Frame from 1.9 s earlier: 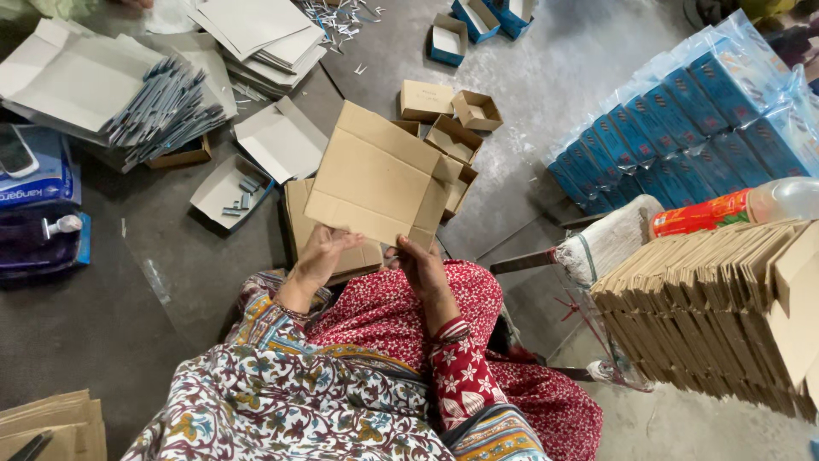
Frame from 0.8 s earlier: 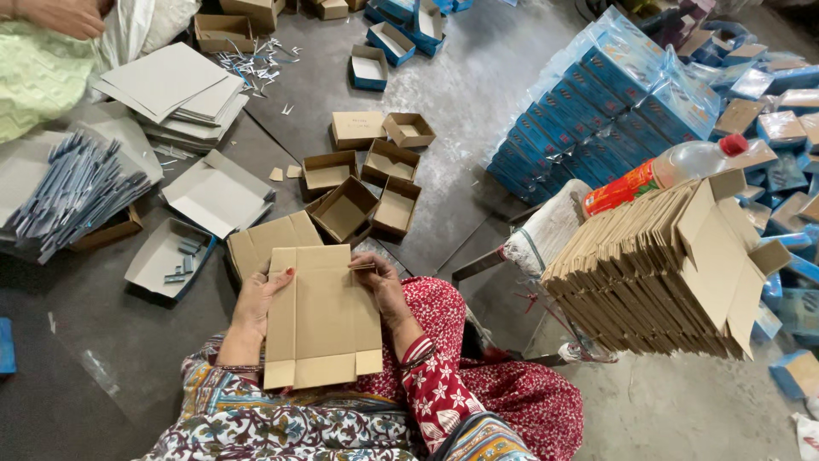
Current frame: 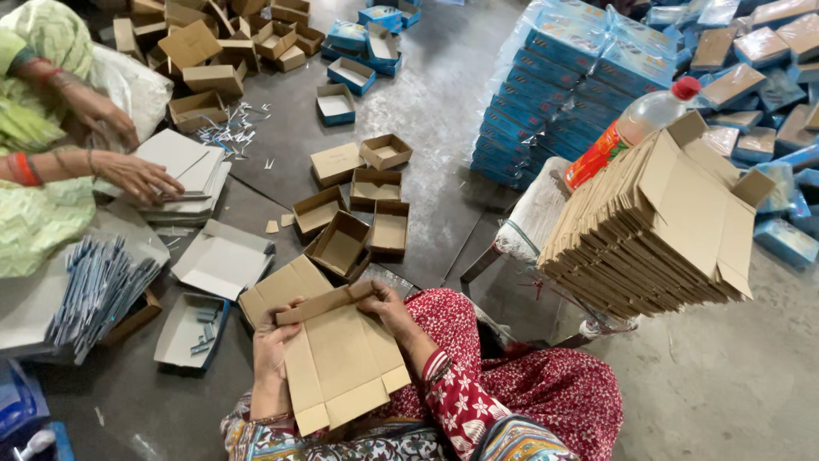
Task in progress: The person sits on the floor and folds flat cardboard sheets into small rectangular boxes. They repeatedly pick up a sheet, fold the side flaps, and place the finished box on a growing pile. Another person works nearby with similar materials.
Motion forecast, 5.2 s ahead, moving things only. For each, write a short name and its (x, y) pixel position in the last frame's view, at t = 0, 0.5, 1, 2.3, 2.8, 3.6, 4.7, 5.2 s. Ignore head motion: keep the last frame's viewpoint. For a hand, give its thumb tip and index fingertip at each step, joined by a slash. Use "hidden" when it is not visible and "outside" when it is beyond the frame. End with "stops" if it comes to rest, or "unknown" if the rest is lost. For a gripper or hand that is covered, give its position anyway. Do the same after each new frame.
brown cardboard box blank: (340, 352) (440, 314) (685, 197) (704, 190) stops
brown cardboard box blank: (282, 289) (282, 289) (282, 289) (282, 289) (282, 289) (300, 304) (316, 274) (320, 275)
left hand: (297, 324)/(287, 306) (278, 314)/(281, 285) (285, 311)/(289, 289) (296, 342)/(274, 324) (299, 339)/(278, 323) (302, 336)/(285, 324) (309, 311)/(295, 296) (305, 308)/(281, 277)
right hand: (358, 304)/(355, 285) (510, 303)/(521, 252) (756, 232)/(766, 203) (328, 327)/(323, 297) (331, 344)/(327, 308) (339, 327)/(340, 302) (347, 282)/(346, 270) (354, 289)/(350, 275)

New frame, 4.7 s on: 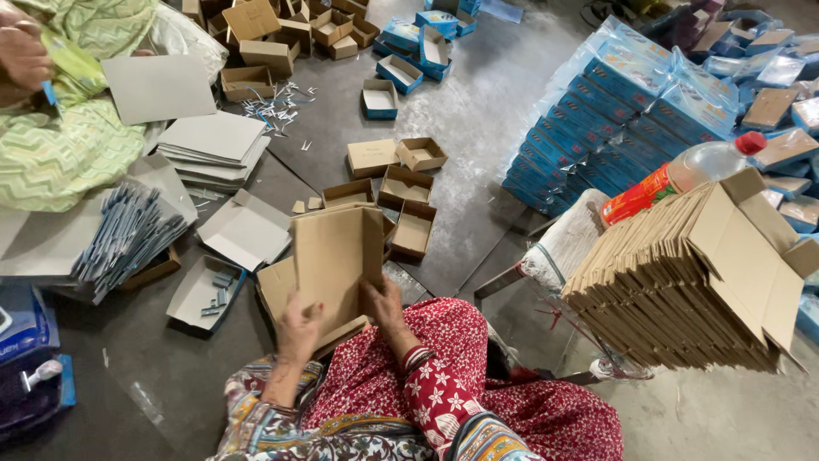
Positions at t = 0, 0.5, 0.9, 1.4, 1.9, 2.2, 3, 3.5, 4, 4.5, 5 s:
brown cardboard box blank: (338, 266) (343, 265) (315, 315) (341, 349) (340, 342) (348, 343) (345, 336) (319, 261) (345, 330) (340, 342) (350, 341)
left hand: (320, 300)/(309, 283) (317, 296)/(300, 262) (281, 304)/(272, 255) (313, 300)/(310, 279) (312, 292)/(314, 278) (315, 294)/(313, 279) (298, 290)/(302, 270) (311, 288)/(309, 275) (308, 300)/(304, 295) (313, 305)/(316, 297) (317, 304)/(312, 289)
right hand: (361, 278)/(362, 266) (368, 286)/(366, 272) (358, 311)/(350, 291) (369, 296)/(359, 267) (375, 304)/(364, 278) (378, 298)/(372, 278) (383, 286)/(373, 285) (364, 305)/(364, 281) (381, 287)/(376, 271) (372, 304)/(369, 283) (378, 294)/(378, 282)

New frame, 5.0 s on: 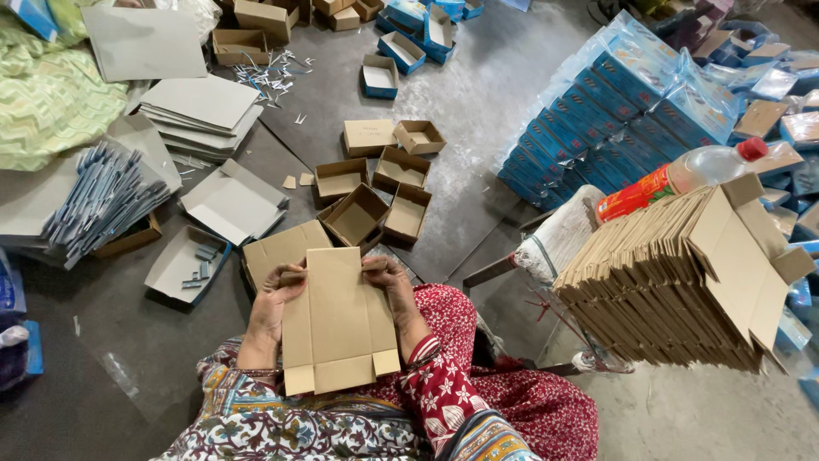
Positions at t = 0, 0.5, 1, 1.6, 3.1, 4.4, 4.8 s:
brown cardboard box blank: (338, 320) (341, 332) (330, 314) (659, 335) hidden (733, 248) (733, 248)
brown cardboard box blank: (282, 252) (282, 252) (282, 252) (282, 252) (282, 252) (290, 270) (327, 258)
left hand: (305, 282)/(301, 266) (304, 286)/(292, 291) (282, 281)/(267, 258) (279, 281)/(281, 256) (280, 302)/(266, 280) (270, 291)/(243, 275) (293, 277)/(279, 258)
right hand: (367, 275)/(368, 263) (368, 278)/(368, 269) (359, 291)/(367, 255) (734, 381)/(799, 327) (419, 274)/(412, 257) (339, 280)/(339, 258) (360, 273)/(358, 257)

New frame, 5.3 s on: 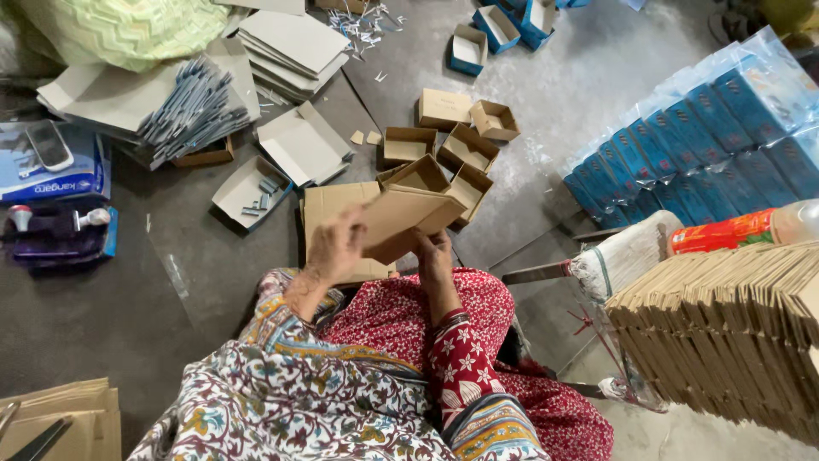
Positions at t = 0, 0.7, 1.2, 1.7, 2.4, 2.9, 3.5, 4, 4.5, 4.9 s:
brown cardboard box blank: (403, 220) (393, 242) (384, 279) (387, 284) (397, 254) (366, 183) (396, 266) (390, 267) (390, 264) (397, 270)
left hand: (369, 230)/(378, 208) (368, 229)/(367, 201) (368, 230)/(369, 223) (366, 236)/(364, 216) (354, 220)/(362, 200) (347, 207)/(342, 192) (379, 235)/(377, 226) (372, 228)/(370, 223) (369, 215)/(368, 204) (373, 221)/(372, 215)
right hand: (417, 230)/(418, 216) (426, 243)/(424, 230) (426, 243)/(425, 216) (426, 248)/(426, 239) (440, 240)/(442, 227) (402, 261)/(403, 228) (433, 244)/(436, 223) (430, 247)/(439, 214) (427, 232)/(430, 217) (435, 232)/(430, 221)

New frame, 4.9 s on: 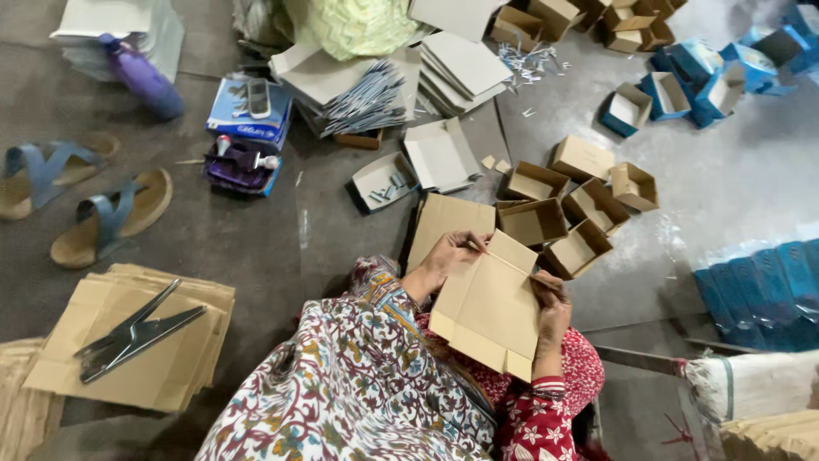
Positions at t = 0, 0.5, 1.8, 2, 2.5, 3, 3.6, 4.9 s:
brown cardboard box blank: (490, 305) (484, 309) outside outside outside stops
brown cardboard box blank: (448, 224) (448, 224) (448, 224) (448, 224) (448, 224) (448, 224) (448, 224) (519, 241)
left hand: (489, 251)/(491, 246) (471, 260)/(486, 239) (460, 244)/(472, 231) (455, 244)/(467, 232) (450, 254)/(460, 241) (435, 261)/(435, 234) (439, 260)/(438, 235) (479, 263)/(485, 219)
right hand: (540, 282)/(539, 270) (522, 287)/(531, 262) outside outside outside (488, 277)/(497, 255) (457, 293)/(473, 267) (525, 276)/(539, 258)

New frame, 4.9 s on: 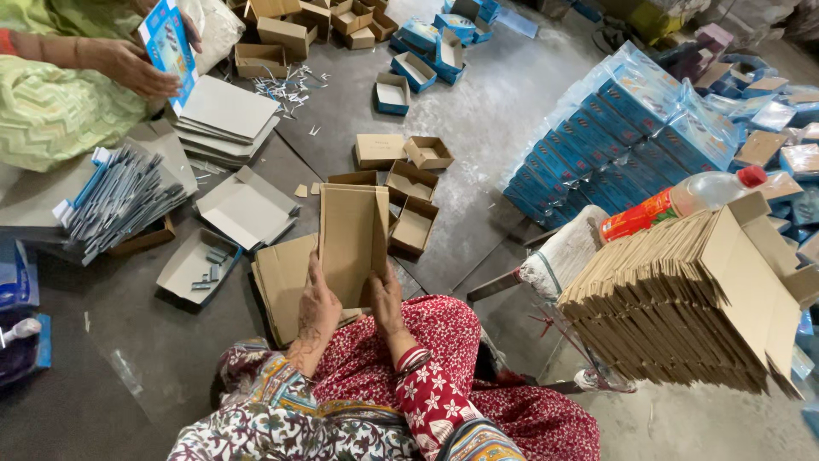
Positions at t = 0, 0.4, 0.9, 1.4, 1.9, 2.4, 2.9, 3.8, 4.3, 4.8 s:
brown cardboard box blank: (352, 243) (321, 281) (343, 330) (344, 336) (354, 328) (353, 332) (343, 245) (344, 320) (348, 325) (350, 334)
left hand: (327, 283)/(307, 243) (293, 256)/(295, 247) (324, 283)/(321, 260) (323, 282)/(322, 264) (330, 284)/(327, 271) (323, 282)/(322, 263) (333, 273)/(331, 257) (318, 285)/(312, 285) (322, 278)/(322, 259) (323, 287)/(316, 280)
right hand: (373, 270)/(376, 248) (366, 291)/(357, 280) (376, 273)/(367, 258) (373, 291)/(365, 277) (389, 285)/(384, 271) (384, 284)/(377, 269) (378, 282)/(377, 272) (377, 292)/(376, 258) (380, 281)/(381, 269) (376, 280)/(374, 265)

